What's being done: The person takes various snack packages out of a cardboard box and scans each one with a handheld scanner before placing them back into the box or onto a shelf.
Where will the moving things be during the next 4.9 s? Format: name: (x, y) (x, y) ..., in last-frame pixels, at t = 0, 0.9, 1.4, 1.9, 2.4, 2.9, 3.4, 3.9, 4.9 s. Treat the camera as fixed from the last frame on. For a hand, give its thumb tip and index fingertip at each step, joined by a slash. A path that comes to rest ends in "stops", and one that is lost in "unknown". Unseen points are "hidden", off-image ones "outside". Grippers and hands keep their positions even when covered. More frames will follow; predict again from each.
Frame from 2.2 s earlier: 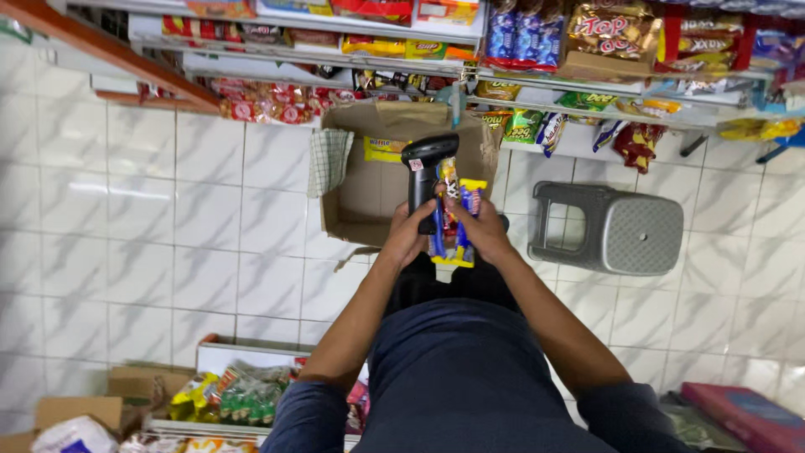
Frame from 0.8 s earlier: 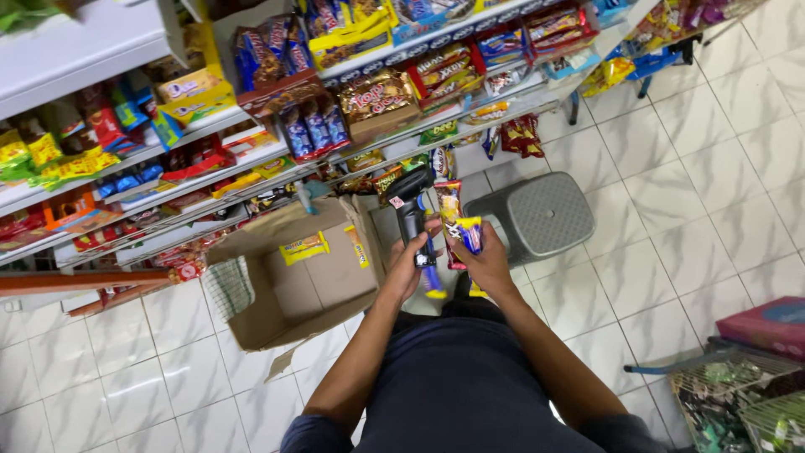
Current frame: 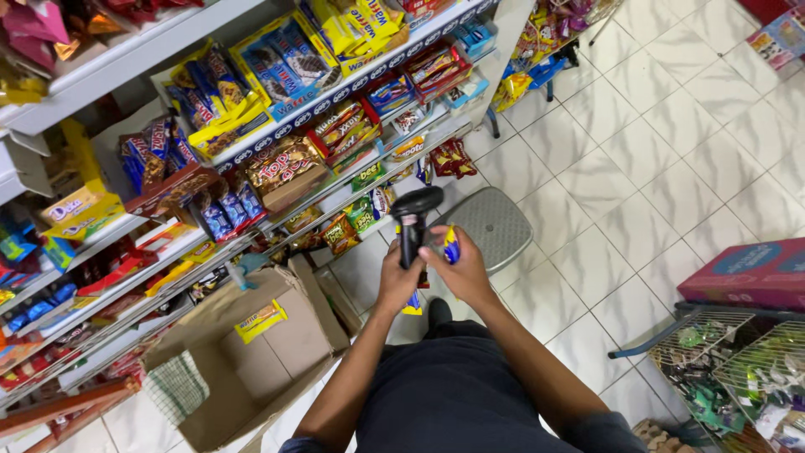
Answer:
black handheld barcode scanner: (414, 216) (480, 209) (459, 220) (466, 233) (477, 223) (462, 221) (466, 194) (459, 153) (378, 74)
red and gold Maxx snack bar: hidden (413, 229) (430, 234) (424, 244) (427, 238) (448, 235) (418, 211) (393, 175) (352, 100)
blue and yellow snack bar: (411, 279) (402, 246) (423, 267) (405, 263) (407, 258) (425, 242) (372, 232) (361, 207) (337, 118)
blue and yellow snack bar: (450, 247) (507, 203) (485, 209) (495, 224) (504, 215) (482, 224) (484, 200) (466, 175) (390, 90)
left hand: (429, 252)/(425, 240) (416, 231)/(384, 207) (427, 234)/(432, 219) (431, 243)/(422, 216) (436, 244)/(421, 213) (437, 250)/(433, 220) (392, 224)/(367, 209) (373, 189)/(355, 186) (344, 125)/(329, 105)
right hand: (424, 251)/(438, 231) (490, 219)/(470, 195) (462, 232)/(445, 214) (481, 257)/(474, 234) (484, 253)/(476, 233) (458, 233)/(457, 221) (458, 210)/(456, 191) (436, 173)/(447, 160) (369, 98)/(378, 83)

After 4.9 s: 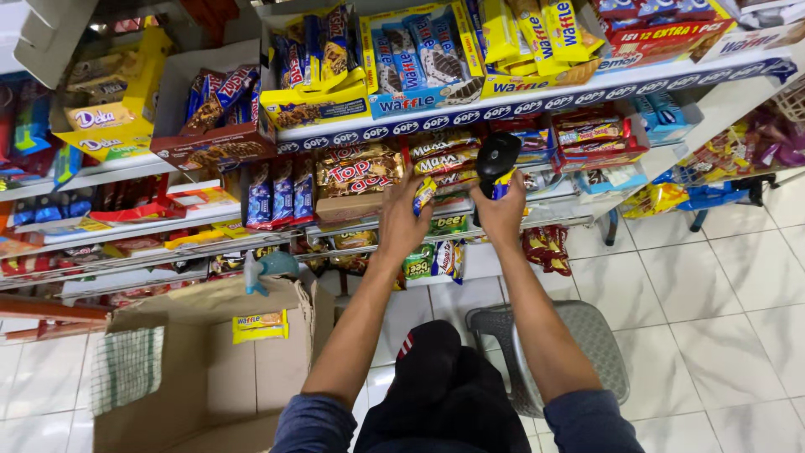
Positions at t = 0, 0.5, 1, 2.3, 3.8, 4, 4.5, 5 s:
black handheld barcode scanner: (494, 164) (488, 168) (496, 307) (483, 354) (356, 326) (381, 327) (398, 321) (399, 227)
blue and yellow snack bar: (424, 195) (413, 210) (440, 305) (383, 349) (312, 384) (311, 374) (293, 337) (316, 186)
blue and yellow snack bar: (501, 186) (500, 189) (524, 328) (527, 361) (381, 353) (405, 351) (417, 344) (416, 257)
left hand: (428, 206)/(422, 178) (432, 211)/(425, 189) (422, 272)/(445, 266) (392, 340)/(396, 301) (321, 394)/(351, 348) (325, 382)/(332, 345) (301, 350)/(301, 327) (330, 255)/(324, 211)
right hand: (472, 184)/(491, 173) (471, 192)/(490, 177) (476, 330)/(482, 301) (483, 407)/(489, 364) (349, 360)/(358, 343) (373, 354)/(379, 344) (397, 335)/(391, 311) (376, 248)/(392, 214)

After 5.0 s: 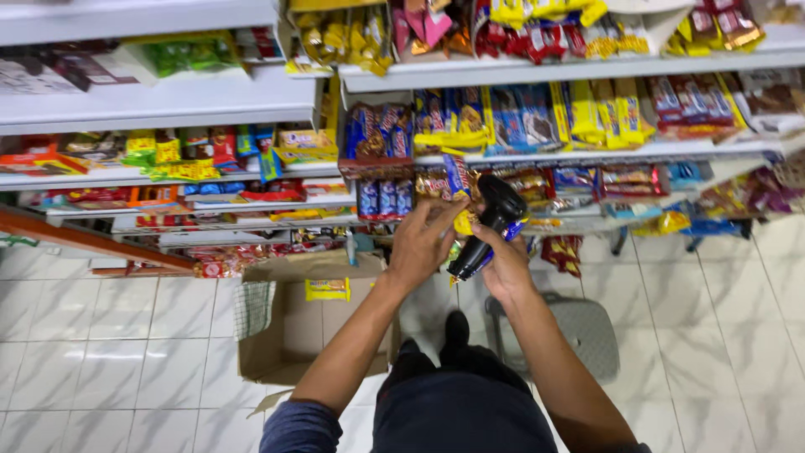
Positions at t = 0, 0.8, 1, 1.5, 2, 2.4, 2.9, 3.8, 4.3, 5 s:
black handheld barcode scanner: (491, 216) (466, 105) (468, 107) (480, 103) (428, 210) (376, 251) (361, 274) (377, 264) (388, 265) (382, 239)
blue and yellow snack bar: (458, 182) (416, 59) (418, 55) (435, 63) hidden hidden hidden hidden hidden hidden
blue and yellow snack bar: (501, 239) (475, 128) (479, 127) (490, 128) (440, 235) (442, 255) (426, 263) (459, 243) (460, 247) (447, 246)
left hand: (452, 230)/(465, 200) (415, 96)/(414, 91) (411, 86)/(413, 81) (420, 107)/(414, 84) (418, 220)/(423, 210) (381, 258)/(391, 251) (371, 283)/(377, 275) (391, 276)/(395, 272) (401, 280)/(402, 277) (401, 249)/(398, 234)
right hand: (474, 229)/(484, 207) (447, 116)/(456, 100) (448, 115)/(459, 98) (456, 116)/(466, 112) (420, 228)/(423, 210) (426, 242)/(425, 243) (434, 251)/(432, 237) (473, 255)/(481, 236) (474, 265)/(482, 248) (459, 257)/(470, 241)

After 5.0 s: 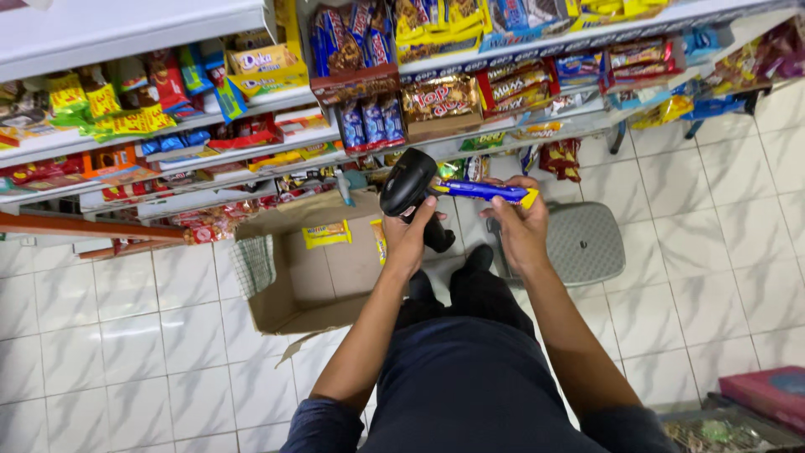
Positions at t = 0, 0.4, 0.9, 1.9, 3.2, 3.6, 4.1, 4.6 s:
black handheld barcode scanner: (410, 193) (404, 175) (412, 141) (403, 170) (368, 268) (371, 262) (358, 266) (354, 265)
blue and yellow snack bar: (483, 191) (475, 176) (470, 83) hidden hidden hidden hidden hidden
yellow Waffle packet: (327, 234) (327, 234) (327, 234) (327, 234) (327, 234) (327, 234) (327, 234) (325, 251)
slim orange and yellow snack bar: (380, 242) (380, 242) (380, 242) (380, 242) (359, 246) (369, 249) (322, 270) (313, 255)
left hand: (433, 200)/(426, 185) (424, 181)/(416, 165) (436, 151)/(428, 139) (424, 181)/(421, 181) (384, 263)/(381, 259) (400, 257)/(395, 256) (347, 275)/(338, 281) (330, 240)/(333, 247)
right hand: (497, 201)/(508, 183) (508, 186)/(510, 173) (480, 120)/(488, 106) (433, 178)/(423, 164) (361, 274)/(362, 267) (363, 267)/(365, 264) (351, 276)/(353, 271) (348, 273)/(349, 269)

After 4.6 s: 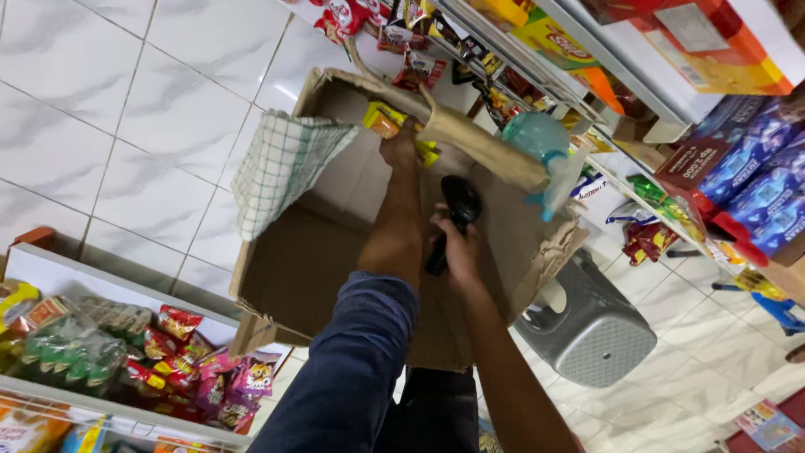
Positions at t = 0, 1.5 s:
black handheld barcode scanner: (455, 214) outside
yellow Waffle packet: (402, 133) outside
slim orange and yellow snack bar: (386, 127) outside
left hand: (412, 116)/(402, 122) outside
right hand: (439, 220)/(439, 209) outside

